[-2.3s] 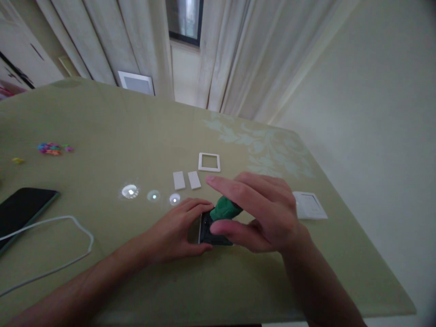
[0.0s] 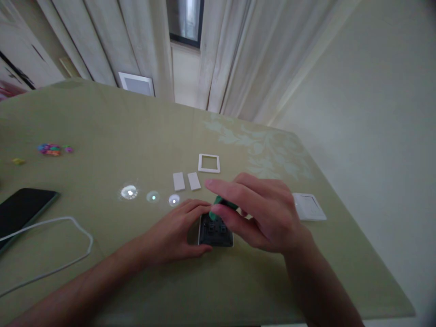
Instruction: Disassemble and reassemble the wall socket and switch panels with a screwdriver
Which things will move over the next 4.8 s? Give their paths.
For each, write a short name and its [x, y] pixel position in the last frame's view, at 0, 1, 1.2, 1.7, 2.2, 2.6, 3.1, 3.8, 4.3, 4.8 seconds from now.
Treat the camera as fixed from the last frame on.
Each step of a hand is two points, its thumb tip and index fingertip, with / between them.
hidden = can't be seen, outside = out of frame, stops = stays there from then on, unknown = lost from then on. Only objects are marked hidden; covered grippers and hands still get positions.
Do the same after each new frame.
green-handled screwdriver: [221, 205] [219, 206] [217, 204] [220, 215] [256, 173] [263, 174] stops
left hand: [210, 246]/[217, 214] [210, 245]/[218, 214] [210, 246]/[217, 214] [209, 246]/[217, 215] [209, 219]/[212, 210] [207, 163]/[210, 162] [217, 169]/[216, 168] [228, 210]/[232, 214] [225, 218]/[228, 223] [230, 222]/[230, 228]
right hand: [220, 207]/[207, 187] [214, 216]/[203, 188] [224, 206]/[203, 188] [217, 223]/[208, 208] [289, 165]/[284, 170] [275, 183]/[271, 185] [277, 182]/[271, 185] [280, 182]/[274, 187] [277, 183]/[272, 187] [276, 183]/[271, 187]

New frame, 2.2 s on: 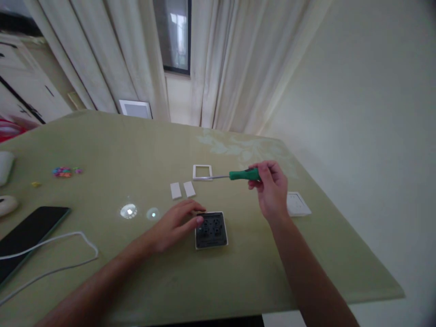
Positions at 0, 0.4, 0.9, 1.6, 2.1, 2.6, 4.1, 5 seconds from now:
green-handled screwdriver: [237, 175] [248, 177] [250, 179] [251, 180] [248, 180] [248, 180] [246, 181] [260, 184]
left hand: [203, 219]/[206, 213] [201, 173]/[203, 172] [210, 177]/[209, 177] [219, 210]/[223, 214] [217, 219]/[220, 223] [222, 222]/[222, 228] [223, 231]/[221, 234] [219, 221]/[220, 217]
right hand: [259, 166]/[259, 171] [257, 183]/[257, 187] [259, 182]/[257, 186] [261, 182]/[258, 187] [258, 183]/[257, 188] [258, 183]/[256, 187] [255, 184]/[255, 188] [282, 177]/[282, 176]

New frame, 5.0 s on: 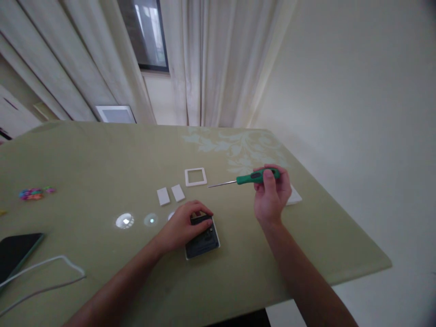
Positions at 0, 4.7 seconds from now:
green-handled screwdriver: [247, 179] [213, 210]
right hand: [267, 168]/[267, 168] [209, 216]/[190, 200]

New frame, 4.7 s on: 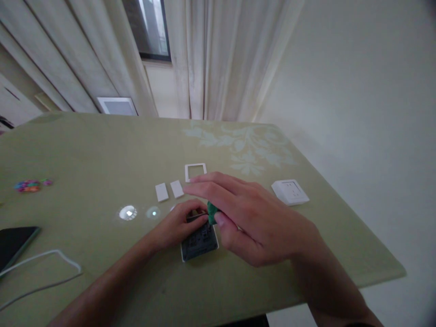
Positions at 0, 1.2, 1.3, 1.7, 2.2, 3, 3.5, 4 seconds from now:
green-handled screwdriver: [213, 213] [216, 211] [217, 212] [220, 210] [222, 207] [222, 200] [216, 204] [220, 208]
left hand: [209, 216]/[210, 217] [209, 224]/[208, 230] [213, 226]/[208, 230] [212, 223]/[211, 231] [214, 225]/[214, 227] [214, 225]/[216, 226] [214, 225]/[217, 229] [218, 240]/[218, 220]
right hand: [207, 220]/[186, 201] [205, 215]/[202, 206] [205, 219]/[199, 210] [215, 221]/[197, 203] [220, 215]/[199, 203] [206, 210]/[210, 195] [216, 224]/[214, 194] [225, 214]/[202, 196]

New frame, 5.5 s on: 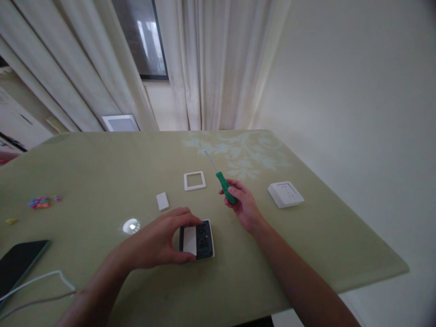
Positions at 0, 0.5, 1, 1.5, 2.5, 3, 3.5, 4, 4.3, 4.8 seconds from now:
green-handled screwdriver: [222, 181] [221, 181] [222, 181] [221, 181] [220, 183] [221, 183] [186, 276] [180, 297] [177, 298] [205, 250]
switch box with dark inner panel: [197, 241] [197, 241] [197, 241] [197, 241] [197, 241] [195, 244] [193, 246] [192, 247] [190, 250] [191, 251]
white switch rocker: [189, 241] [187, 241] [187, 240] [188, 241] [187, 242] [187, 244] [184, 248] [183, 246] [183, 247] [182, 253]
left hand: [192, 257]/[202, 226] [196, 238]/[197, 231] [196, 235]/[199, 227] [196, 232]/[199, 227] [198, 223]/[200, 228] [197, 228]/[203, 224] [193, 236]/[199, 229] [193, 235]/[201, 230] [193, 236]/[200, 231] [172, 205]/[170, 191]
right hand: [228, 188]/[225, 182] [226, 188]/[225, 184] [228, 187]/[225, 184] [227, 187]/[225, 185] [227, 188]/[223, 186] [226, 191]/[221, 184] [190, 267]/[187, 261] [183, 276]/[179, 268] [182, 279]/[178, 268] [192, 250]/[194, 251]

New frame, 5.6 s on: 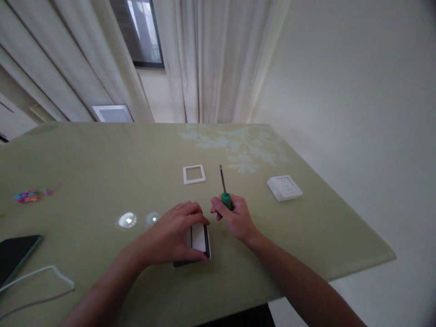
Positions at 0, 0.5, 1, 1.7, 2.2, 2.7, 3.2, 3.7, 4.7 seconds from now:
green-handled screwdriver: [225, 195] [216, 255] [209, 263] [203, 276] [204, 262] [238, 180] [241, 178] [241, 176] [254, 173]
switch box with dark inner panel: [192, 243] [190, 245] [189, 244] [191, 244] [191, 242] [190, 239] [190, 239] [190, 239] [234, 201]
white switch rocker: [185, 239] [185, 239] [185, 239] [185, 239] [185, 239] [185, 239] [185, 239] [185, 239] [240, 204]
white switch rocker: [198, 238] [196, 245] [195, 244] [196, 243] [195, 242] [196, 238] [196, 238] [196, 238] [242, 201]
white square switch frame: [194, 174] [194, 174] [194, 174] [194, 174] [194, 174] [194, 174] [194, 185] [192, 243] [239, 202]
left hand: [209, 263]/[209, 227] [204, 230]/[208, 229] [203, 231]/[202, 226] [204, 230]/[206, 223] [203, 232]/[205, 222] [196, 185]/[200, 187] [198, 195]/[188, 198] [193, 262]/[205, 220] [238, 213]/[233, 189]
right hand: [209, 199]/[213, 211] [203, 249]/[206, 252] [197, 258]/[205, 256] [195, 261]/[204, 262] [195, 256]/[205, 256] [226, 179]/[225, 193] [230, 176]/[229, 188] [230, 172]/[229, 186] [247, 171]/[245, 181]

